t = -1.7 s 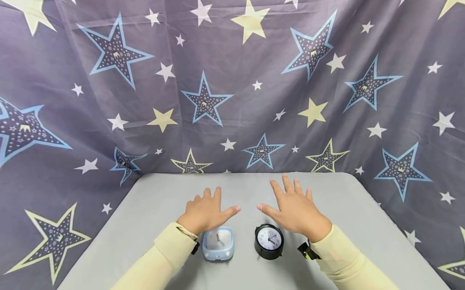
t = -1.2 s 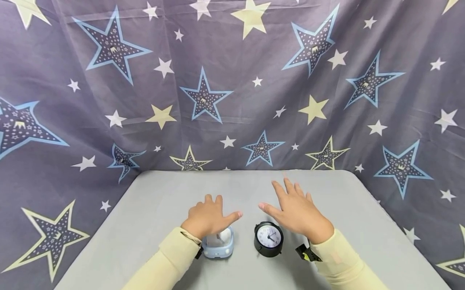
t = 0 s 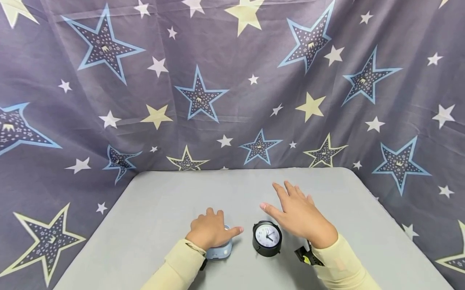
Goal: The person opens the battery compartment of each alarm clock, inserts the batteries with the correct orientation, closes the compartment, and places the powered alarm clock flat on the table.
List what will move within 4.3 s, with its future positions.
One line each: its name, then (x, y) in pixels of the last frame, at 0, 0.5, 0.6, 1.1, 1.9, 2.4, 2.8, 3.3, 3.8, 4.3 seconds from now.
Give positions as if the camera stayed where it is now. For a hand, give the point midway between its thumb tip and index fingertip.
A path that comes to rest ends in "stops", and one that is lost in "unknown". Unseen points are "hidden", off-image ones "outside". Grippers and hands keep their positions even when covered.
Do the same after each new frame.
light blue alarm clock: (219, 245) (219, 245) (220, 244) (220, 244) (224, 234) (228, 231) (230, 228) (232, 228) (228, 230) (227, 232)
left hand: (225, 221) (224, 226) (223, 227) (221, 230) (225, 217) (229, 214) (230, 212) (227, 218) (222, 227) (218, 235)

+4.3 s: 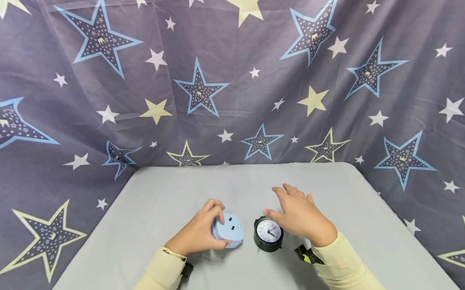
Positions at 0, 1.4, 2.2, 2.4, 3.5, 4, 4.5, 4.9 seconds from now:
right hand: (262, 198) (250, 210) (236, 224) (235, 225) (234, 228) (233, 228) (231, 231) (230, 231)

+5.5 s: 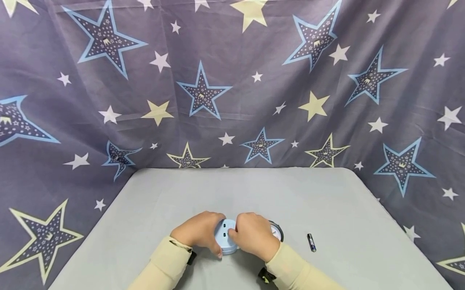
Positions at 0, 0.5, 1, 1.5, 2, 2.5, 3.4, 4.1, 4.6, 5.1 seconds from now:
light blue battery cover: hidden hidden hidden hidden hidden hidden (233, 234) (237, 234) (239, 235) (242, 237)
right hand: (229, 231) (228, 232) (227, 231) (227, 231) (228, 231) (228, 231) (230, 230) (232, 227) (235, 229) (240, 232)

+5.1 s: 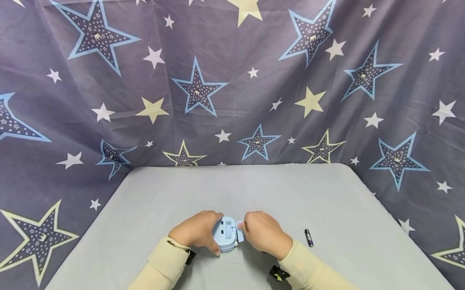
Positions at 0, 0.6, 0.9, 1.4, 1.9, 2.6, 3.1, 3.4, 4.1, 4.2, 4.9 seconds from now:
light blue battery cover: (240, 234) (242, 242) (244, 247) (242, 258) (243, 263) (242, 269) stops
left hand: (216, 236) (216, 234) (217, 234) (216, 233) (216, 233) (216, 233) (216, 233) (216, 233) (216, 233) (216, 233) (215, 220)
right hand: (238, 229) (240, 236) (240, 239) (239, 249) (239, 254) (237, 260) (238, 261) (238, 261) (237, 260) (237, 260) (237, 256)

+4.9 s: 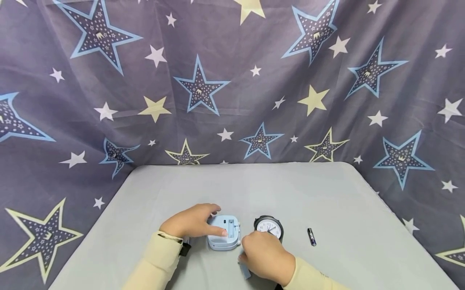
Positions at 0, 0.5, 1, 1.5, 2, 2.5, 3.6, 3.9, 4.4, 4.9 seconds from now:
white battery: hidden (187, 239) (187, 239) (187, 239) (189, 236) (192, 231) (217, 207) (220, 209) (226, 213) (222, 216)
left hand: (218, 219) (206, 216) (202, 221) (187, 228) (187, 236) (189, 230) (215, 207) (220, 206) (222, 212) (221, 214)
right hand: (239, 254) (229, 251) (207, 255) (206, 254) (216, 247) (230, 244) (232, 234) stops

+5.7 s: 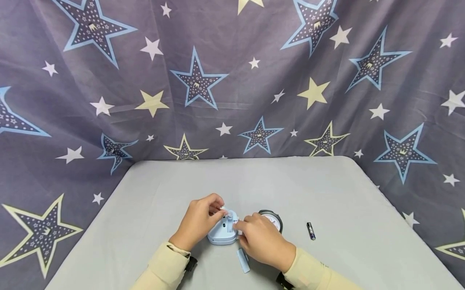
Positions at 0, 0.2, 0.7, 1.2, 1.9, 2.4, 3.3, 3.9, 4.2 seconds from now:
white battery: (222, 209) (225, 209) (228, 215) (230, 219) (231, 221) (230, 222) stops

